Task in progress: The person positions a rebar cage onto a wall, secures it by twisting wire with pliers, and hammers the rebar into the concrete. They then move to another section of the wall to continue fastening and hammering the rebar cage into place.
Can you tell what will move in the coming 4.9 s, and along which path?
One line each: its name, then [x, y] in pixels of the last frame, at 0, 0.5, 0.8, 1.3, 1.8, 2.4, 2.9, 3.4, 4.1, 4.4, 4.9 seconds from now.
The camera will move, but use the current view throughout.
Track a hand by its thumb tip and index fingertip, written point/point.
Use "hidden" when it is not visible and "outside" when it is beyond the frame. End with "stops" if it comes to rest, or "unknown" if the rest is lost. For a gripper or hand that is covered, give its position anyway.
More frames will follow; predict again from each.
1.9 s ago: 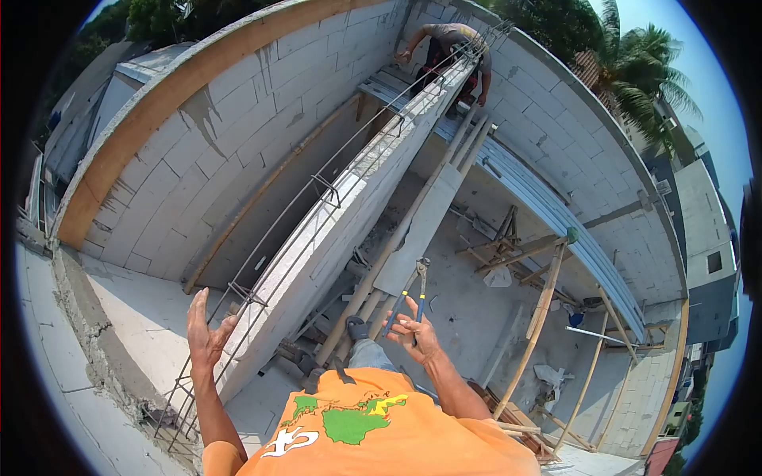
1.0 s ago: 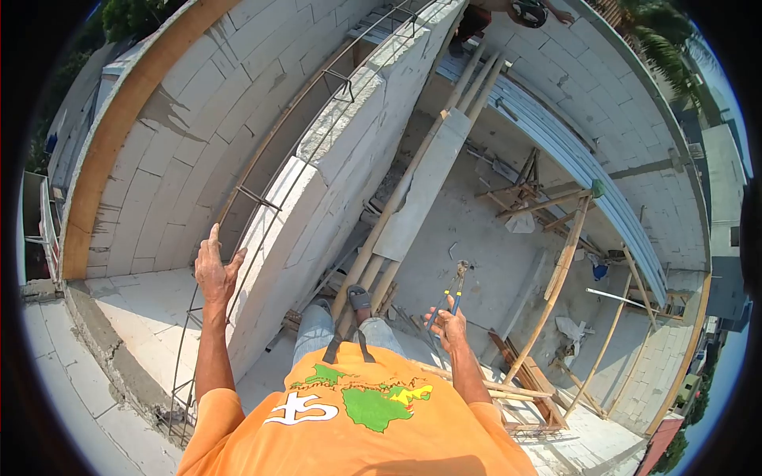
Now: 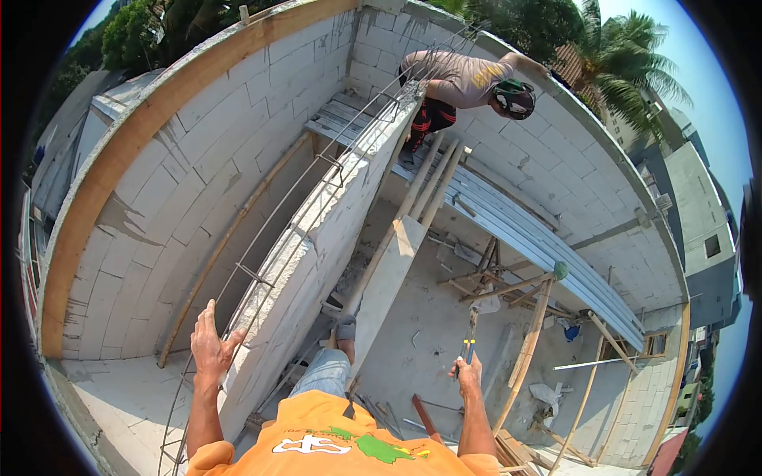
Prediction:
blue and yellow handled pliers: [469, 340] [455, 337] [461, 320] [475, 235] [481, 204] [470, 138] [444, 84] [446, 87] [437, 103] [455, 110] [461, 109]
left hand: [245, 329]/[212, 300] [224, 315]/[210, 306] [217, 305]/[214, 318] [389, 105]/[357, 93] [405, 101]/[376, 94] [406, 101]/[378, 93] [400, 106]/[371, 96] [405, 101]/[374, 96] [405, 101]/[372, 99] [403, 106]/[374, 99] [406, 100]/[375, 94]
right hand: [458, 357]/[468, 343] [449, 353]/[453, 338] [458, 336]/[461, 324] [473, 248]/[475, 236] [482, 215]/[484, 205] [473, 148]/[474, 141] [448, 96]/[450, 83] [447, 96]/[448, 89] [444, 111]/[441, 105] [459, 116]/[457, 112] [466, 116]/[464, 115]

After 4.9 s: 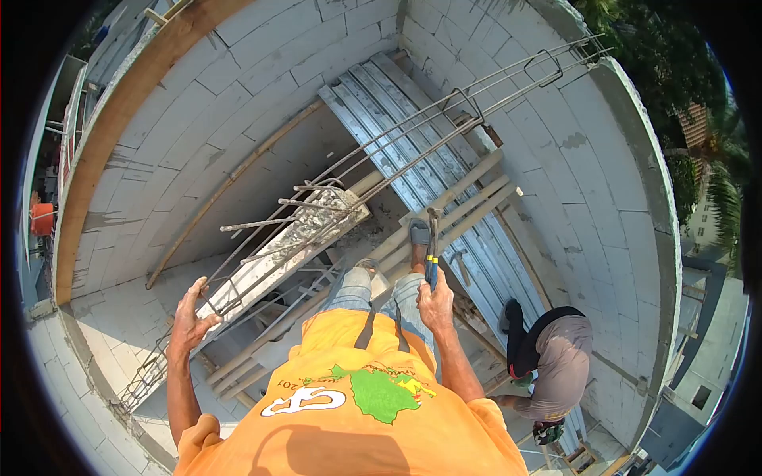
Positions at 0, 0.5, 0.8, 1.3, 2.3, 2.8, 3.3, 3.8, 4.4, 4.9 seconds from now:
blue and yellow handled pliers: [432, 253] [457, 208] [473, 194] [419, 189] [369, 185] [397, 184] [492, 223] [514, 230] [488, 198] [490, 198]
left hand: [226, 320]/[203, 275] [228, 314]/[192, 273] [339, 297]/[314, 290] [353, 223]/[306, 207] [353, 209]/[316, 184] [349, 213]/[319, 187] [344, 212]/[315, 190] [330, 213]/[300, 188] [408, 245]/[401, 229] [409, 243]/[400, 229]
right hand: [423, 280]/[432, 265] [468, 234]/[463, 214] [489, 216]/[478, 199] [438, 214]/[426, 196] [389, 222]/[387, 206] [400, 227]/[400, 216] [489, 256]/[487, 253] [511, 243]/[515, 241] [485, 214]/[491, 204] [441, 216]/[442, 212]

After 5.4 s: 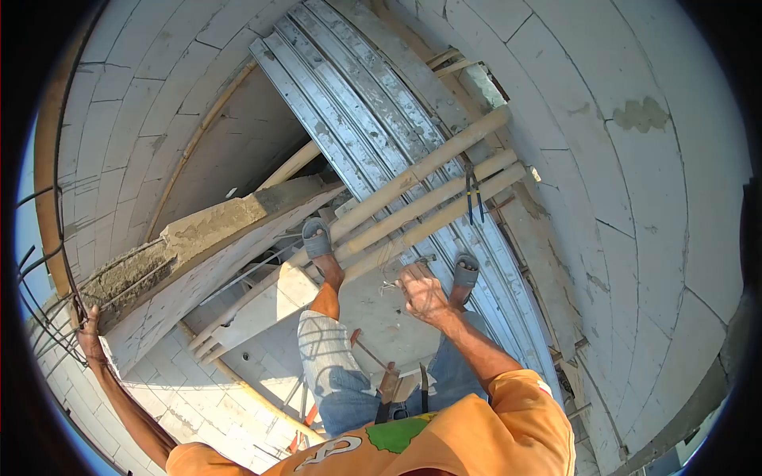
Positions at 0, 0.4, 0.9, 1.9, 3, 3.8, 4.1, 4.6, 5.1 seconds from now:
thin pieces of tie wire: [402, 278] [394, 383] [367, 462] outside outside outside outside [371, 474] [337, 466]
left hand: [90, 304]/[81, 285] [96, 297]/[75, 283] [126, 373]/[101, 353] outside outside outside/[408, 464] outside/[391, 467] outside/[337, 462] [349, 458]/[345, 443]
right hand: [404, 288]/[404, 279] [411, 379]/[411, 373] [389, 474]/[381, 451] outside/[463, 471] outside outside outside/[415, 473] [391, 471]/[390, 455] outside

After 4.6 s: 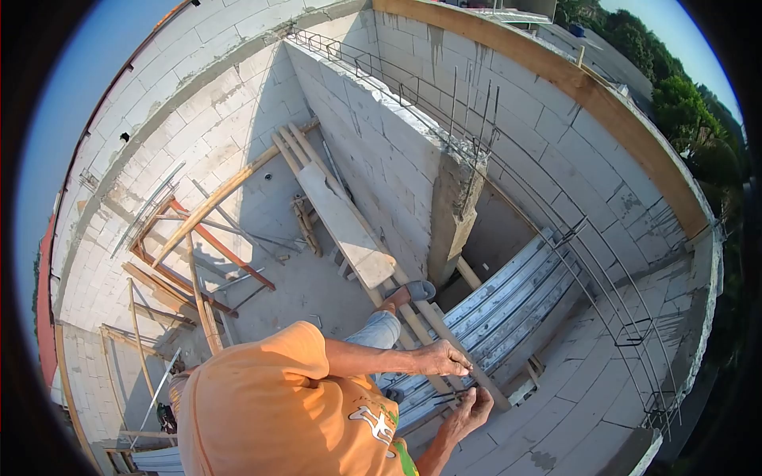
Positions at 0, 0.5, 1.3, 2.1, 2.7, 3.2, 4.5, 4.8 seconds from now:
thin pieces of tie wire: [467, 382] [456, 366] [459, 369] [463, 366] [467, 353] [458, 349] [408, 276] [393, 290]
left hand: [466, 370]/[468, 368] [452, 369]/[448, 365] [448, 370]/[449, 365] [453, 363]/[456, 358] [459, 359]/[464, 349] [454, 354]/[455, 350] [414, 270]/[417, 272] [400, 281]/[401, 284]
right hand: [474, 389]/[478, 386] [456, 366]/[459, 363] [472, 365]/[474, 376] [480, 359]/[482, 368] [479, 340]/[483, 346] [471, 339]/[472, 348] [454, 404]/[456, 403] [450, 394]/[452, 392]

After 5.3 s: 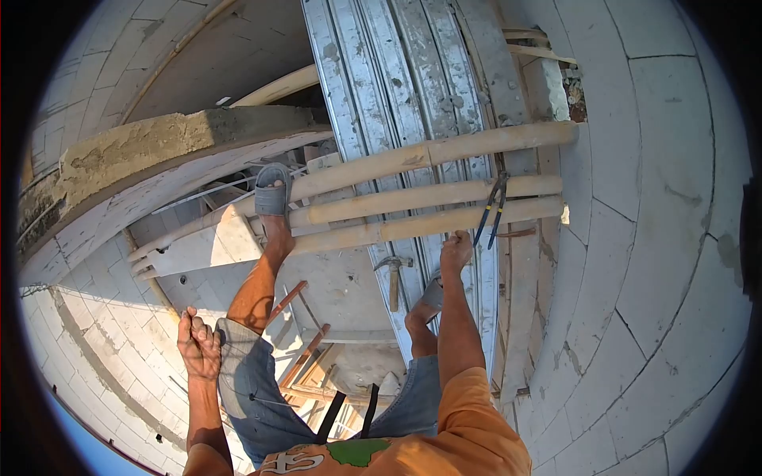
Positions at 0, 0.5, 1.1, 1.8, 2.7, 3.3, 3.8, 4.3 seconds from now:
claw hammer with wooden handle: [394, 281] [396, 278] [408, 288] [409, 468] hidden hidden hidden hidden
thin pieces of tie wire: [196, 325] [192, 318] [151, 338] hidden hidden hidden hidden hidden
left hand: [181, 315]/[190, 307] [180, 316]/[193, 311] [132, 333]/[142, 319] unknown
right hand: [453, 232]/[454, 230] [380, 287]/[397, 281] [391, 292]/[400, 287] outside/[401, 466] unknown

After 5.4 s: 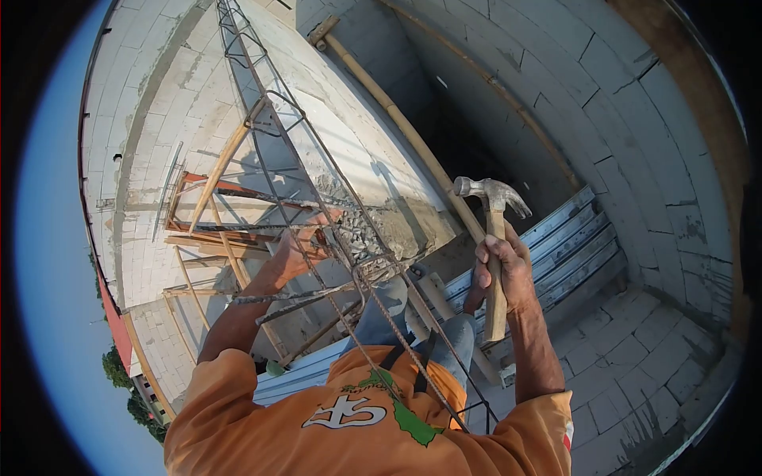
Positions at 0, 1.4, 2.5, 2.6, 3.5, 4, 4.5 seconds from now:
claw hammer with wooden handle: [495, 248] [457, 256] [499, 259] [450, 276] [480, 226] [437, 254] [479, 234]
right hand: [482, 242]/[471, 222] [449, 246]/[439, 230] [496, 248]/[487, 227] [439, 274]/[430, 249] [468, 217]/[464, 196] [423, 253]/[411, 238] [471, 226]/[464, 202]

